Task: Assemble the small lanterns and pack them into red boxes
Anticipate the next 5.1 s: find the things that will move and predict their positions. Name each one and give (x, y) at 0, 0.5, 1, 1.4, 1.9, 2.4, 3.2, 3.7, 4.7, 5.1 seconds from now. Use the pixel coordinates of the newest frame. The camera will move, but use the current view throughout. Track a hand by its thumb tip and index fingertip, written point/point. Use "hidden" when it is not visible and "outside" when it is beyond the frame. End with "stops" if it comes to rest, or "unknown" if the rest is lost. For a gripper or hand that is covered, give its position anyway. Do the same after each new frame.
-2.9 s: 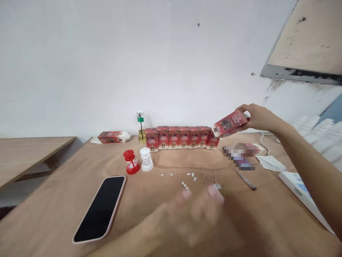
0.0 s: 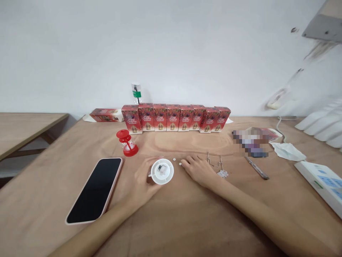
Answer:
silver button battery: (177, 174) (163, 171) (162, 171) (159, 170) hidden hidden hidden hidden hidden hidden
silver button battery: hidden hidden hidden (180, 163) (159, 171) (162, 170) (160, 169) stops
silver button battery: (184, 166) (184, 166) (184, 166) (184, 166) (184, 166) (184, 166) (184, 166) (180, 161) (168, 151) (168, 151)
right hand: (184, 165)/(185, 167) (169, 168)/(169, 172) (168, 160)/(169, 163) (178, 163)/(181, 163) (164, 178)/(162, 173) (172, 174)/(165, 171) (186, 167)/(185, 165) (184, 164)/(183, 165) (173, 153)/(170, 152) (173, 155)/(171, 152)

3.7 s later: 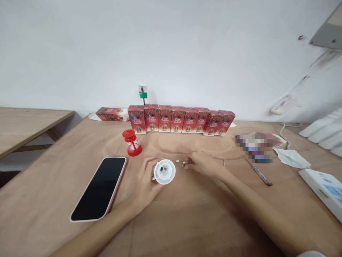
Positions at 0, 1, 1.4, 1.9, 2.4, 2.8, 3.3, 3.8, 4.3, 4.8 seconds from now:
small white lantern: (164, 171) (164, 171) (164, 171) (164, 172) (165, 172) (165, 172) (166, 172) (165, 173) (164, 168) (155, 162)
silver button battery: (184, 163) (177, 152) (177, 153) (176, 159) (174, 165) (171, 167) (167, 168) (167, 171) hidden hidden
left hand: (168, 174)/(164, 163) (167, 173)/(164, 163) (166, 173)/(163, 163) (166, 173)/(163, 162) (169, 174)/(164, 163) (168, 174)/(165, 162) (168, 174)/(165, 163) (168, 174)/(165, 163) (163, 170)/(164, 160) (158, 167)/(171, 162)
right hand: (188, 166)/(187, 167) (180, 155)/(176, 154) (180, 156)/(177, 154) (179, 159)/(176, 153) (174, 165)/(172, 164) (172, 168)/(168, 165) (174, 169)/(168, 172) (171, 172)/(171, 173) (175, 161)/(175, 164) (177, 158)/(178, 162)

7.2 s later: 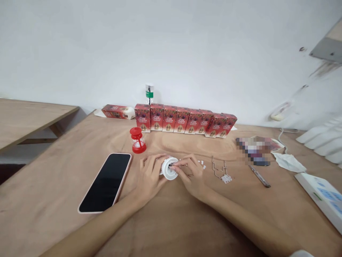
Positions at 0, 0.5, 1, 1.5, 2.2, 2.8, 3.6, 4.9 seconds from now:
small white lantern: (170, 168) (168, 166) (171, 170) (171, 170) (170, 170) (170, 168) (172, 172) (163, 163)
left hand: (171, 170)/(170, 159) (167, 168)/(166, 158) (171, 172)/(170, 160) (172, 172)/(171, 161) (172, 171)/(171, 161) (171, 170)/(168, 160) (171, 172)/(171, 163) (165, 165)/(161, 157)
right hand: (174, 165)/(174, 168) (192, 156)/(192, 160) (183, 163)/(190, 163) (188, 157)/(190, 163) (175, 166)/(175, 169) (174, 161)/(178, 160) (187, 151)/(184, 151) (200, 173)/(198, 171)

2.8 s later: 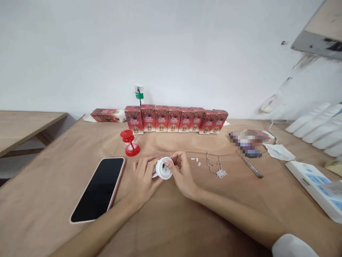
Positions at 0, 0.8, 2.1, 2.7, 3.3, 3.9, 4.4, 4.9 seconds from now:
small white lantern: (164, 168) (166, 172) (157, 164) (160, 166) (162, 171) (162, 171) (163, 168) (161, 167)
small white battery cover: hidden hidden hidden (221, 172) (166, 172) (167, 172) (168, 168) (165, 169)
left hand: (164, 170)/(162, 161) (165, 172)/(164, 163) (158, 166)/(155, 158) (160, 168)/(158, 159) (165, 173)/(160, 161) (166, 173)/(163, 162) (165, 171)/(162, 161) (164, 170)/(160, 159)
right hand: (167, 161)/(172, 160) (179, 150)/(176, 150) (194, 171)/(193, 169) (217, 171)/(219, 177) (168, 178)/(169, 177) (170, 177)/(168, 174) (170, 171)/(169, 168) (170, 174)/(166, 170)

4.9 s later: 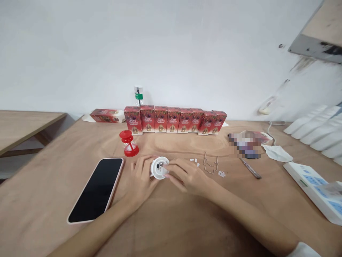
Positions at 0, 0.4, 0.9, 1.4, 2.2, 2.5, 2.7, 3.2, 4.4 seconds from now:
small white lantern: (160, 168) (159, 167) (163, 171) (165, 173) (166, 175) (166, 175) (167, 176) (166, 175) (166, 173)
small white battery cover: (164, 169) (164, 169) (166, 172) (167, 173) (169, 174) (170, 174) (170, 175) (170, 174) (170, 172)
left hand: (162, 170)/(159, 160) (162, 170)/(158, 159) (166, 174)/(161, 162) (167, 175)/(163, 165) (170, 179)/(163, 167) (170, 182)/(164, 168) (170, 180)/(164, 166) (170, 181)/(164, 168) (167, 176)/(163, 167)
right hand: (168, 174)/(165, 170) (167, 176)/(166, 171) (170, 178)/(167, 177) (167, 176)/(168, 179) (167, 180)/(168, 181) (166, 181)/(170, 178) (167, 182)/(173, 184) (167, 180)/(173, 179) (168, 173)/(172, 173)

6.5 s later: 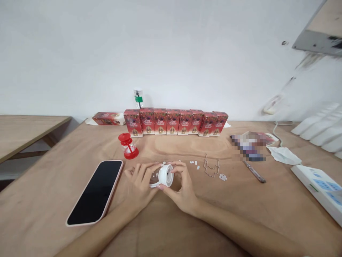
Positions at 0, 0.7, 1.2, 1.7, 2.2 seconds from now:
small white lantern: (163, 176) (163, 177) (164, 177) (164, 179) (164, 184)
left hand: (163, 179)/(161, 167) (163, 179)/(160, 168) (160, 179)/(161, 166) (161, 177)/(162, 165) (165, 182)/(165, 173)
right hand: (160, 186)/(170, 173) (161, 186)/(169, 174) (160, 186)/(169, 176) (169, 179)/(173, 172) (170, 183)/(170, 180)

